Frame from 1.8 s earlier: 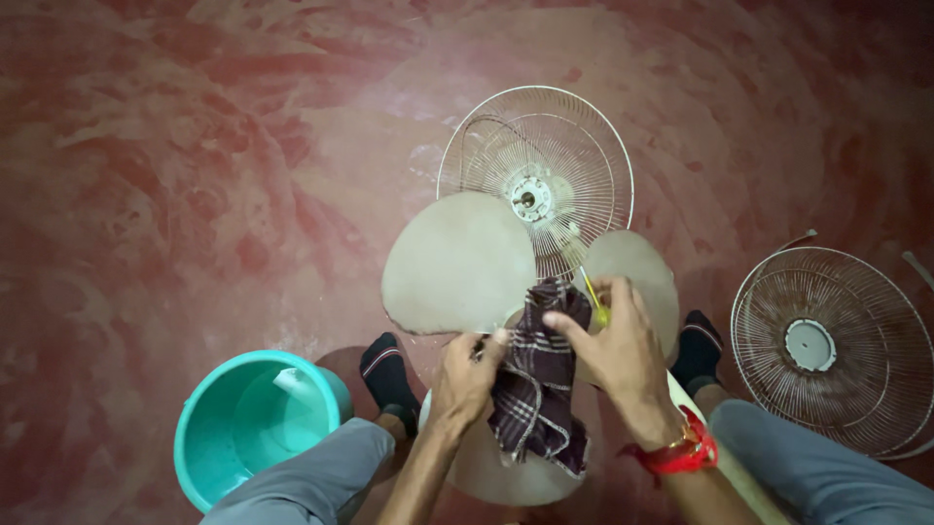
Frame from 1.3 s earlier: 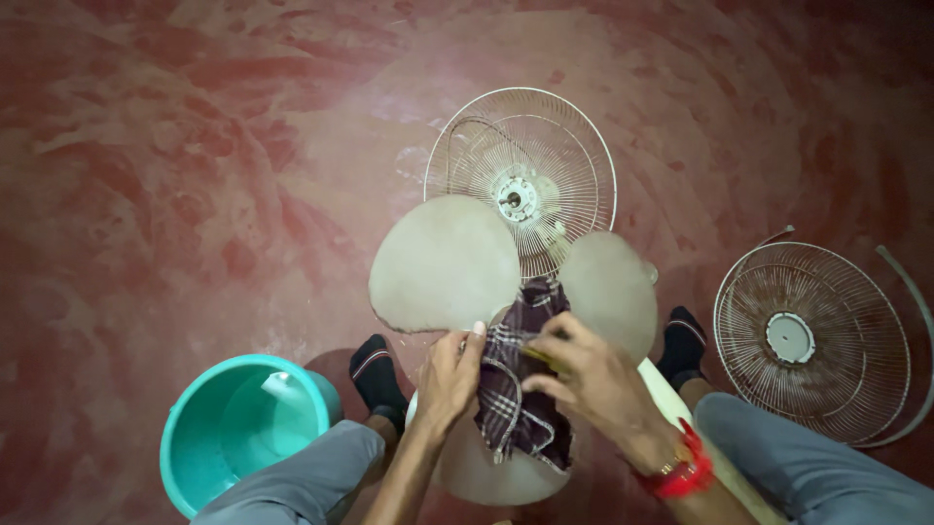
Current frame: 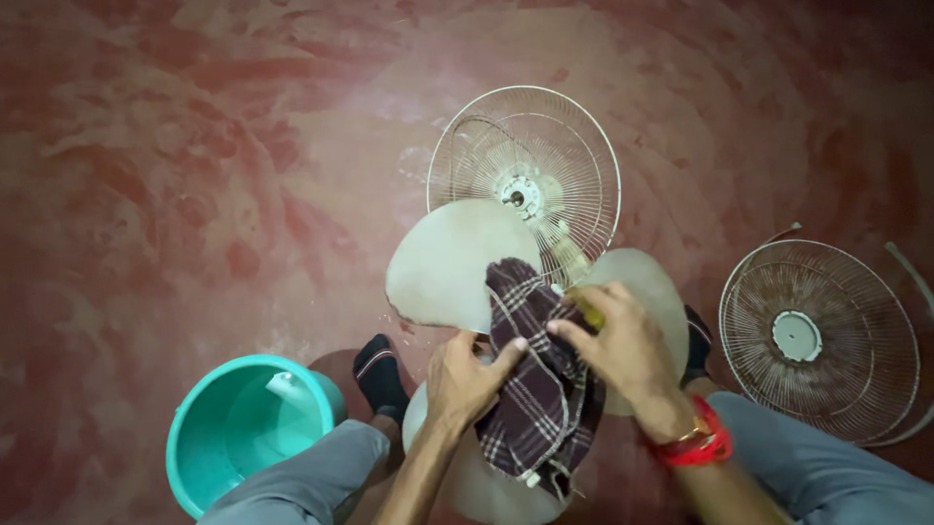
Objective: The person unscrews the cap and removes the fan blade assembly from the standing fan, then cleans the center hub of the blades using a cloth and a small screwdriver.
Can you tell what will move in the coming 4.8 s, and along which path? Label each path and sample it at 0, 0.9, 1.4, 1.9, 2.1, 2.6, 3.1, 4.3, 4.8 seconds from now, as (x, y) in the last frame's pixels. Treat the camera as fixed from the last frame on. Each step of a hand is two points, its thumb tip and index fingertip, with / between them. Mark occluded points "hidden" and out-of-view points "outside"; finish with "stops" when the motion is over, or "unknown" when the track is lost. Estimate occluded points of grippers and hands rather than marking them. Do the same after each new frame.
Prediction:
translucent three-blade fan propeller: (525, 332) (517, 336) (520, 335) (521, 338) (517, 339) (524, 338) (528, 346) (505, 322) (506, 307)
dark plaid cloth: (537, 376) (558, 369) (559, 364) (556, 381) (549, 369) (545, 358) (532, 365) (579, 326) (623, 309)
small yellow screwdriver: (587, 309) (601, 325) (578, 311) (555, 300) (544, 303) (549, 333) hidden (593, 309) (563, 318)
left hand: (527, 349)/(490, 342) (524, 340)/(486, 338) (536, 356)/(488, 342) (544, 371)/(490, 339) (524, 357)/(487, 343) (498, 335)/(486, 350) (502, 345)/(495, 354) (464, 317)/(462, 350) (458, 318)/(456, 355)
right hand: (559, 317)/(571, 294) (574, 324)/(595, 320) (563, 330)/(582, 321) (534, 323)/(554, 317) (537, 325)/(534, 311) (558, 339)/(554, 323) (541, 337)/(539, 338) (579, 311)/(586, 315) (632, 317)/(680, 286)

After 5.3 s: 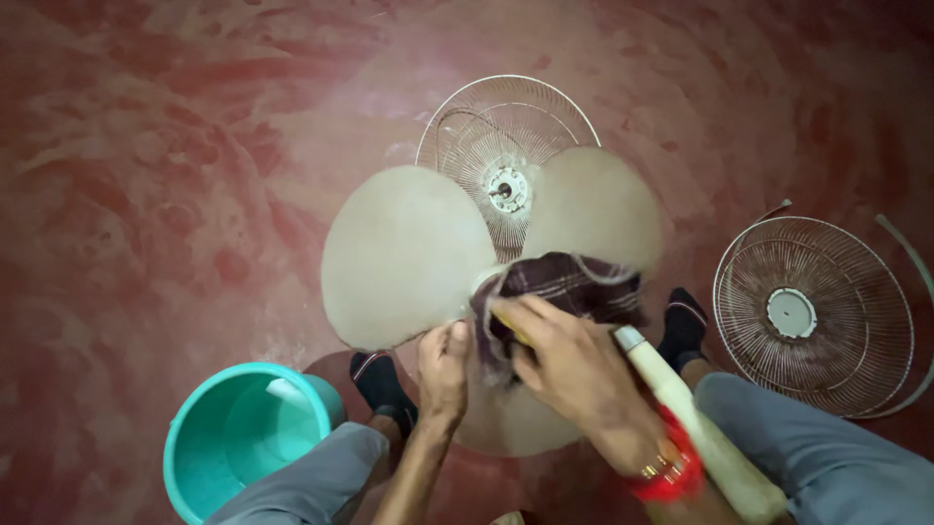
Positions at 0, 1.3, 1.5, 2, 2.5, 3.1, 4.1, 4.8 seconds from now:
translucent three-blade fan propeller: (504, 300) (505, 310) (505, 310) (511, 321) (520, 326) (499, 304) (456, 309) (489, 384)
dark plaid cloth: (552, 295) (517, 317) (521, 317) (509, 335) (519, 349) (527, 319) (515, 339) (540, 374)
small yellow screwdriver: (511, 324) (509, 340) (514, 344) hidden hidden (504, 348) (543, 339) (557, 342)
left hand: (453, 321)/(464, 347) (467, 314)/(467, 333) (471, 313)/(471, 331) (468, 315)/(468, 347) (487, 325)/(485, 352) (460, 307)/(461, 346) (461, 320)/(461, 307) (493, 399)/(463, 381)
right hand: (527, 361)/(510, 305) (514, 341)/(505, 330) (515, 344)/(508, 331) (524, 343)/(523, 343) (529, 339)/(533, 343) (528, 371)/(522, 337) (540, 354)/(535, 319) (544, 359)/(543, 347)

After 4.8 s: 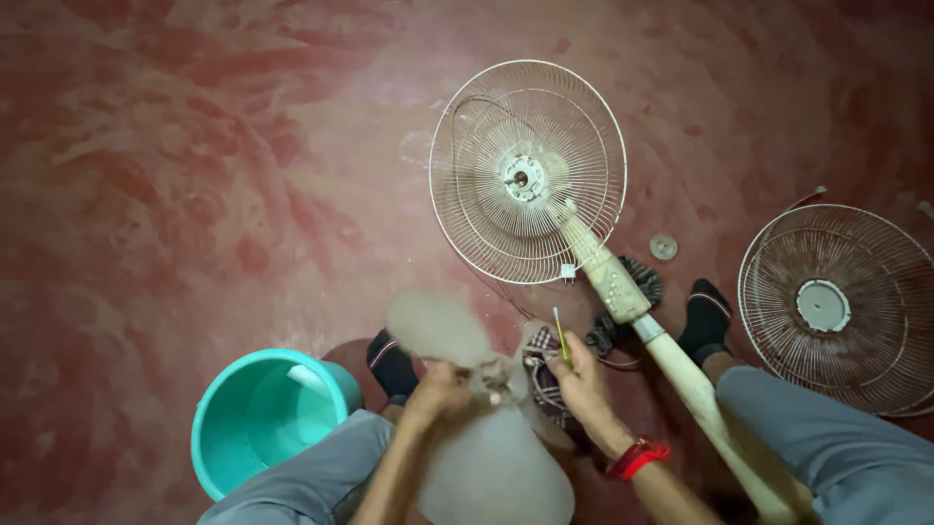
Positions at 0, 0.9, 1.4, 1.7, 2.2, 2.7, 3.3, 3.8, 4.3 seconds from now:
translucent three-blade fan propeller: (493, 381) (403, 285) (407, 272) (442, 271) (483, 305) (489, 310) (503, 300) (517, 303) (509, 298)
dark plaid cloth: (544, 370) (498, 359) (501, 357) (520, 316) (507, 332) (514, 330) (529, 331) stops
small yellow screwdriver: (562, 338) (512, 337) (520, 329) (554, 328) (533, 329) (523, 298) (566, 313) (568, 336) hidden
left hand: (496, 396)/(468, 378) (402, 300)/(403, 279) (401, 302)/(405, 293) (413, 301)/(420, 311) (467, 333)/(456, 328) (496, 349)/(471, 304) (492, 331)/(469, 322) (500, 340)/(475, 311) (495, 331)/(470, 305)
right hand: (548, 356)/(548, 343) (502, 351)/(502, 349) (513, 344)/(508, 334) (546, 321)/(537, 302) (521, 336)/(517, 306) (522, 325)/(517, 304) (579, 328)/(580, 308) (547, 340)/(541, 322) (553, 335)/(542, 317)

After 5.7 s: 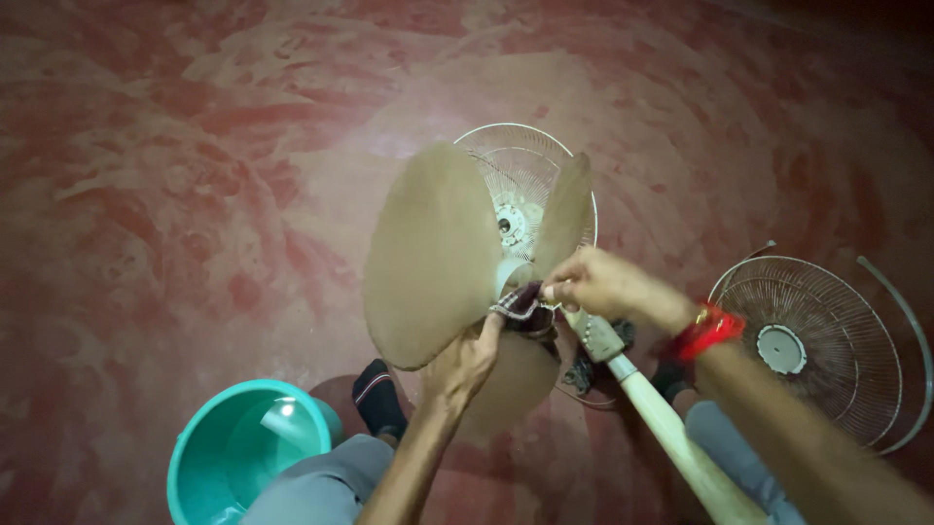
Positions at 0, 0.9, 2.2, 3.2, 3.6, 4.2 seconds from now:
translucent three-blade fan propeller: (522, 289) (540, 311) (468, 295) (490, 296) (483, 301) (477, 317)
dark plaid cloth: (528, 308) (552, 344) (595, 340) (495, 330) (497, 326) (514, 339)
small yellow screwdriver: (552, 290) (577, 331) (632, 317) (521, 321) (509, 320) (527, 304)
left hand: (499, 312)/(479, 307) (521, 315)/(495, 326) (426, 299)/(439, 331) (452, 307)/(460, 313) (487, 326)/(479, 334) (493, 328)/(480, 323)
right hand: (542, 293)/(539, 298) (581, 328)/(587, 349) (599, 317)/(598, 300) (522, 346)/(516, 316) (508, 346)/(506, 321) (512, 323)/(516, 312)

